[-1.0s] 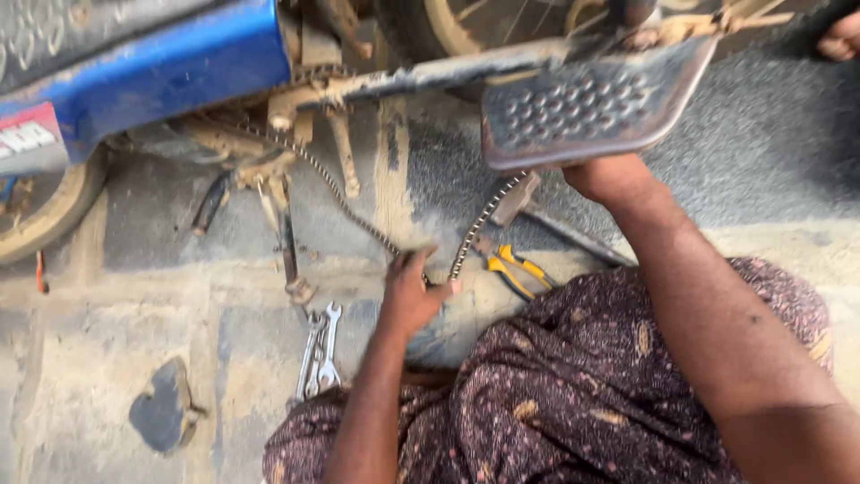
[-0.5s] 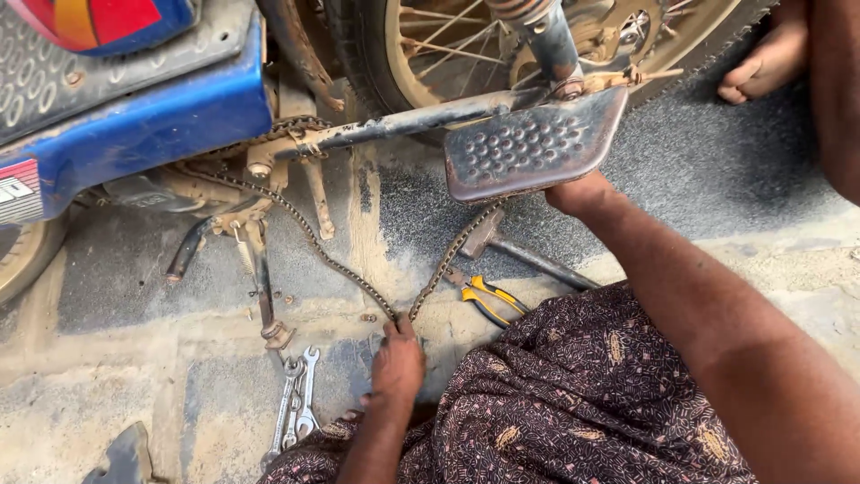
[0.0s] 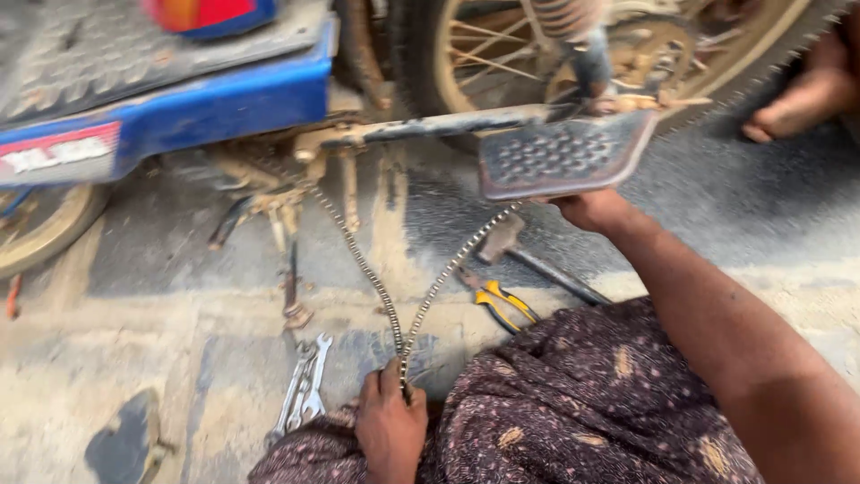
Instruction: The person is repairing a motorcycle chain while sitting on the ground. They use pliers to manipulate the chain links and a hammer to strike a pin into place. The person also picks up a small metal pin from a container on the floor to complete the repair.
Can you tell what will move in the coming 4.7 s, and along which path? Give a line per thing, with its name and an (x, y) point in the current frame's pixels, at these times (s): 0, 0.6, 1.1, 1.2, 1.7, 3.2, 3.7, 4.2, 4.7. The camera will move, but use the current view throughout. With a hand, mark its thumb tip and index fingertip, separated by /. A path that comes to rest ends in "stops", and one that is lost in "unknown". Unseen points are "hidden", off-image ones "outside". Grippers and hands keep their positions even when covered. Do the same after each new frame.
motorcycle drive chain: (399, 347) (359, 277) (298, 271) (297, 278) (284, 278) (416, 304) (406, 315) (405, 319) (409, 313)
left hand: (414, 389)/(393, 357) (430, 309)/(400, 288) (288, 302)/(298, 291) (283, 300)/(290, 290) (280, 297)/(289, 287) (458, 336)/(427, 308) (423, 348)/(423, 330) (422, 354)/(410, 329) (432, 340)/(414, 323)
right hand: (544, 199)/(537, 187) (425, 301)/(390, 270) (295, 260)/(288, 250) (290, 262)/(286, 249) (286, 262)/(282, 248) (599, 228)/(597, 214) (638, 208)/(633, 190) (630, 219)/(619, 201) (607, 222)/(597, 208)

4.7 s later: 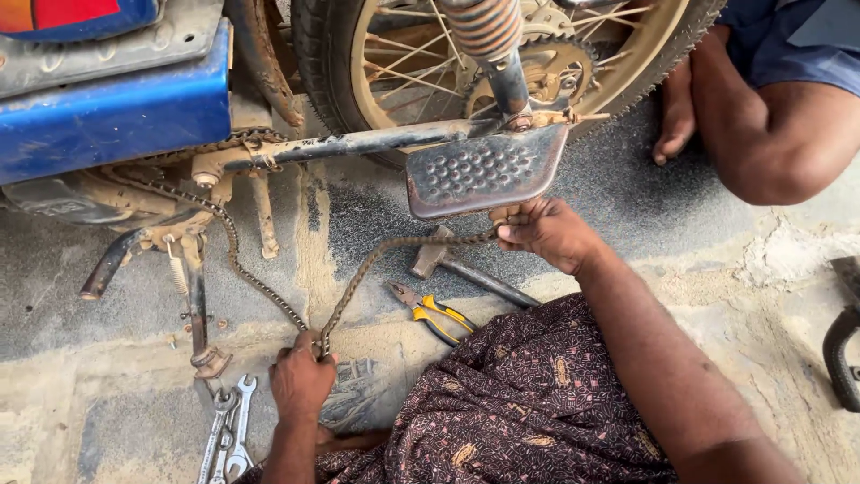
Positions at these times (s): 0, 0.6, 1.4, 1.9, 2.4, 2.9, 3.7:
motorcycle drive chain: (306, 329) (305, 329) (299, 298) (309, 305) (277, 275) (307, 269) (306, 283)
left hand: (336, 356)/(317, 338) (338, 354)/(321, 330) (277, 294)/(279, 283) (293, 320)/(285, 303) (263, 296)/(252, 286) (318, 295)/(294, 274) (420, 327)/(405, 313)
right hand: (504, 230)/(495, 216) (487, 226)/(486, 214) (513, 290)/(499, 281) (489, 319)/(489, 312) (462, 271)/(470, 257) (450, 304)/(457, 284) (443, 309)/(434, 290)

